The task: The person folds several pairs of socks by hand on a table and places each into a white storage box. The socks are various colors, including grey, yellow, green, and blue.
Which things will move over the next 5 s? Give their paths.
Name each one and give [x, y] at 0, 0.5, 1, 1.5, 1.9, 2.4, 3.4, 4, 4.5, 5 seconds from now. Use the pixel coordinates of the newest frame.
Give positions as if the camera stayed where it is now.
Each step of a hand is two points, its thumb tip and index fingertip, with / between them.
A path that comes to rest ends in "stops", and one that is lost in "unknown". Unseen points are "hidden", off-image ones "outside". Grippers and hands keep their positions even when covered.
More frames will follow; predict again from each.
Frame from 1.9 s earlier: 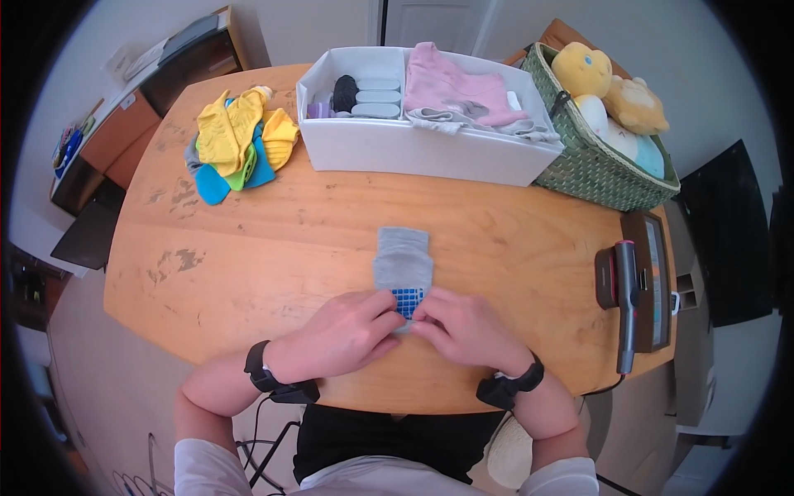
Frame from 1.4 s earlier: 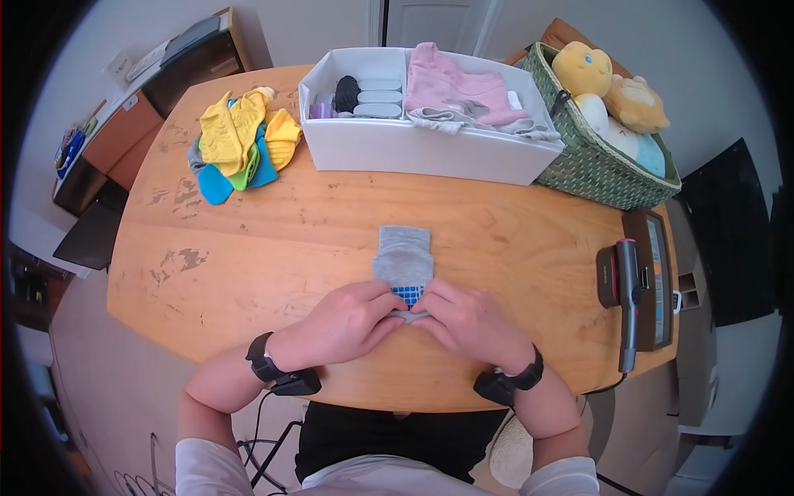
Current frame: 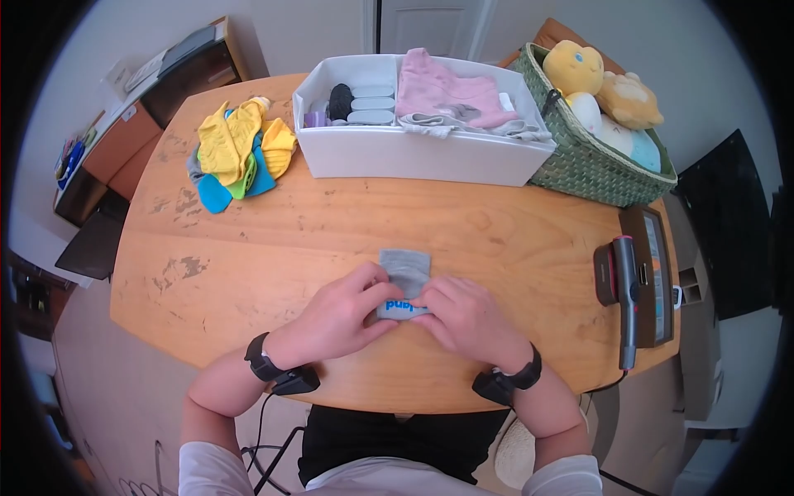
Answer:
grey pair of socks with blue print: [403, 288] [402, 296] [401, 303] [404, 315] [404, 329] [407, 303] [401, 301] [405, 304] [409, 301] [403, 304]
left hand: [395, 316]/[399, 295] [393, 323]/[394, 299] [392, 323]/[395, 302] [389, 300]/[392, 290] [393, 312]/[394, 308] [396, 303]/[396, 288] [407, 320]/[406, 285] [408, 318]/[407, 291] [404, 313]/[404, 284] [400, 319]/[411, 290]
right hand: [419, 320]/[424, 307] [418, 323]/[421, 304] [418, 326]/[419, 303] [419, 331]/[422, 309] [417, 344]/[419, 323] [424, 314]/[430, 297] [417, 319]/[418, 291] [419, 315]/[426, 293] [435, 296]/[431, 283] [423, 300]/[421, 266]

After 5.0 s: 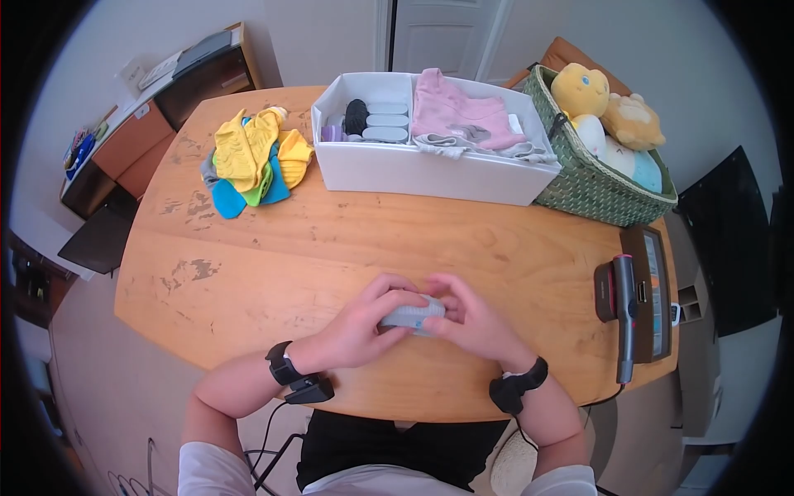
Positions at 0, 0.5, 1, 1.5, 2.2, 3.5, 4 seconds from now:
grey pair of socks with blue print: [412, 315] [416, 301] [421, 296] [419, 303] [419, 306] [372, 215] [381, 112]
left hand: [408, 329]/[420, 302] [409, 315]/[412, 291] [404, 308]/[406, 285] [408, 314]/[391, 306] [406, 311]/[410, 294] [360, 217]/[362, 199] [371, 126]/[370, 108]
right hand: [431, 311]/[430, 280] [423, 318]/[424, 289] [427, 314]/[444, 293] [424, 320]/[449, 308] [428, 315]/[447, 303] [445, 288]/[444, 269] [441, 296]/[440, 279]

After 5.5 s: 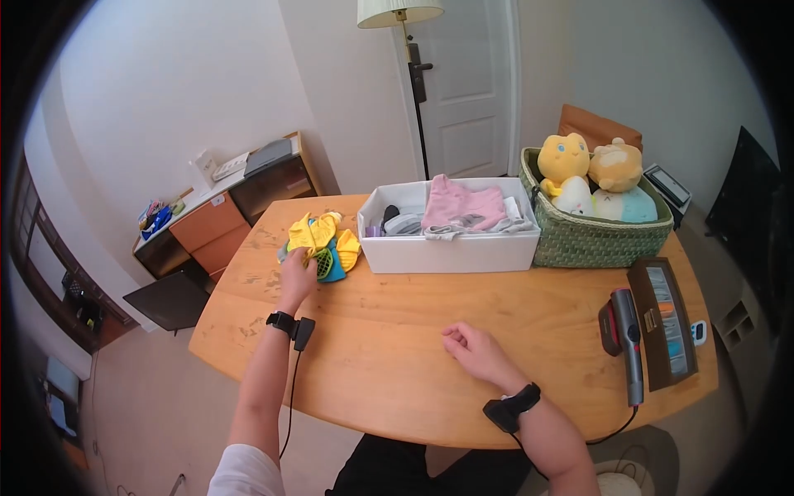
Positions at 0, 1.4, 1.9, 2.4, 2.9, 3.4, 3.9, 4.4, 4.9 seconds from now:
yellow sock with lettering: [305, 237] [433, 320] [429, 297] [420, 297] [452, 350] [422, 354] [415, 338] [426, 323] [416, 336]
yellow sock with lettering: [324, 229] [408, 353] stops
left hand: [316, 260]/[307, 249] [406, 313]/[410, 316] [391, 297]/[397, 307] [383, 288]/[396, 295] [421, 329]/[427, 328] [415, 323]/[418, 325] [384, 299]/[396, 304] [407, 317]/[413, 306] [397, 302]/[398, 297]
right hand: [447, 341]/[448, 335] [464, 316]/[466, 310] [507, 287]/[492, 287] [500, 292]/[476, 286] [469, 317]/[464, 318] [440, 345]/[443, 328] [444, 337]/[439, 332] [454, 347]/[449, 326] [463, 364]/[439, 348]

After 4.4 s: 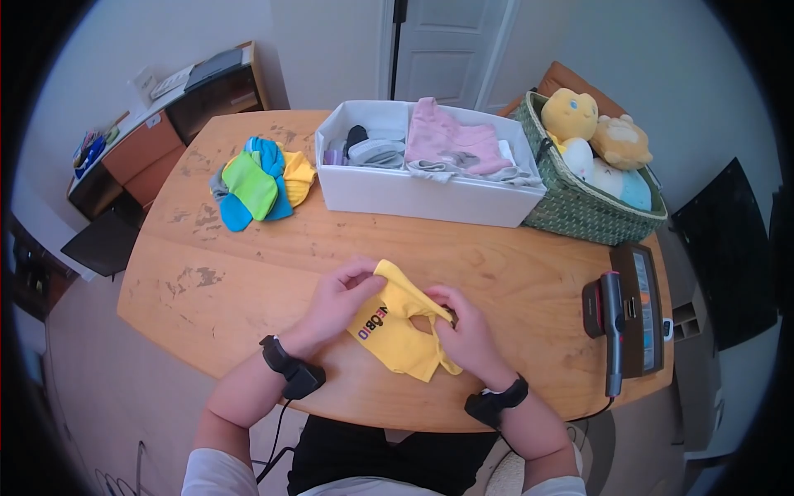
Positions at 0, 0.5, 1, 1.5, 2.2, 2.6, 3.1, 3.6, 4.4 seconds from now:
yellow sock with lettering: [416, 300] [406, 322] [412, 315] [424, 316] [403, 305] [401, 306] [409, 300] [464, 269] [467, 273]
yellow sock with lettering: [387, 337] [387, 337] [387, 337] [387, 337] [387, 337] [387, 337] [387, 337] [387, 325] [383, 306]
left hand: [379, 281]/[387, 264] [367, 260]/[368, 252] [365, 258]/[365, 250] [384, 292]/[388, 264] [355, 251]/[348, 237] [355, 250]/[345, 239] [352, 248]/[345, 238] [402, 368]/[408, 344] [362, 257]/[388, 261]
right hand: [436, 320]/[431, 293] [450, 345]/[420, 323] [450, 340]/[419, 310] [444, 318]/[426, 291] [431, 317]/[427, 298] [434, 316]/[426, 296] [443, 305]/[431, 289] [494, 276]/[491, 260] [477, 276]/[480, 257]

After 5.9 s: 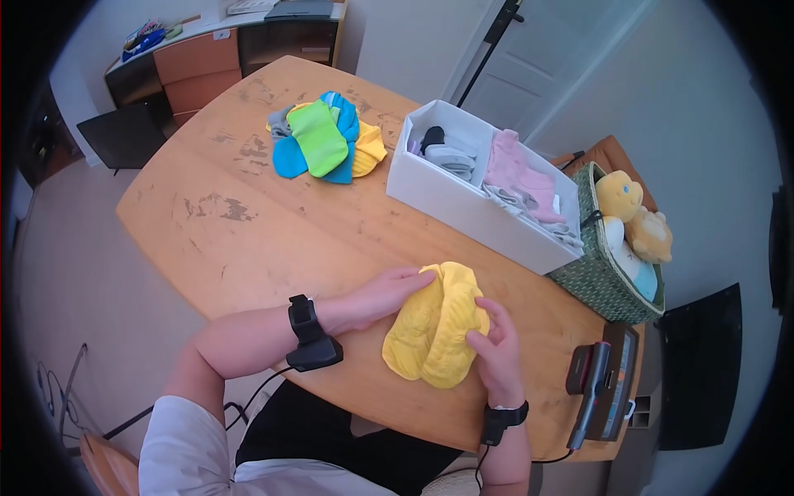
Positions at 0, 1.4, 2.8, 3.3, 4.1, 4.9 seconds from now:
yellow sock with lettering: [454, 325] [438, 300] [432, 319] [424, 317] [437, 321] [444, 333]
yellow sock with lettering: [412, 326] [409, 320] hidden hidden [448, 265] [448, 265]
left hand: [433, 274]/[445, 284] [428, 277]/[436, 267] [428, 266]/[434, 257] [407, 271]/[400, 263] [427, 278]/[437, 277] [441, 319]/[442, 311]
right hand: [465, 335]/[474, 297] [446, 340]/[471, 287] [435, 346]/[445, 308] [444, 335]/[456, 311] [453, 334]/[466, 308] [461, 328]/[469, 315]

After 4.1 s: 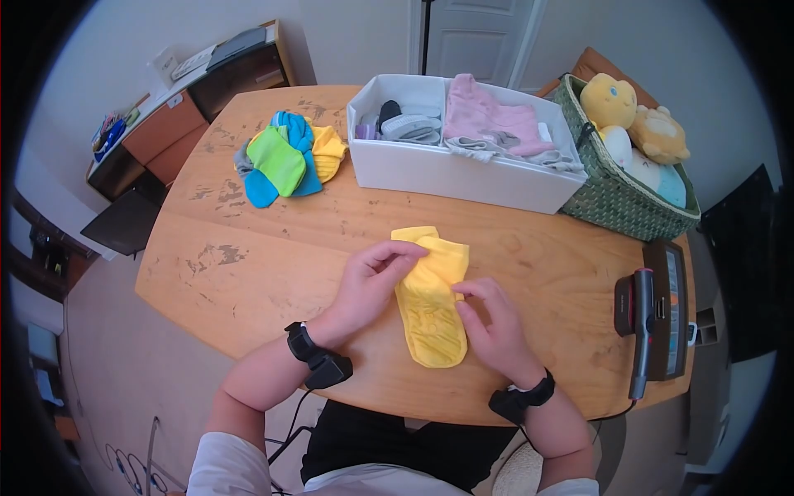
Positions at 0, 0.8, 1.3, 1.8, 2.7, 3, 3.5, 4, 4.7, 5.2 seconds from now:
yellow sock with lettering: [433, 303] [446, 312] [429, 304] stops
yellow sock with lettering: [412, 236] [412, 236] [412, 236] [412, 236] [412, 236] [412, 236] [412, 236] [435, 243] [420, 236] [427, 236]
left hand: [410, 260]/[421, 256] [436, 299]/[438, 289] [410, 271]/[413, 265] [408, 264]/[407, 256] [417, 267]/[422, 259] [418, 267]/[422, 259] [421, 266]/[424, 250] [411, 259]/[412, 237] [414, 234]/[415, 208] [414, 249]/[428, 242]
right hand: [456, 312]/[459, 280] [462, 302]/[470, 285] [451, 317]/[456, 290] [442, 366]/[444, 350] [439, 366]/[439, 360] [438, 367]/[435, 361] [439, 356]/[431, 344] stops

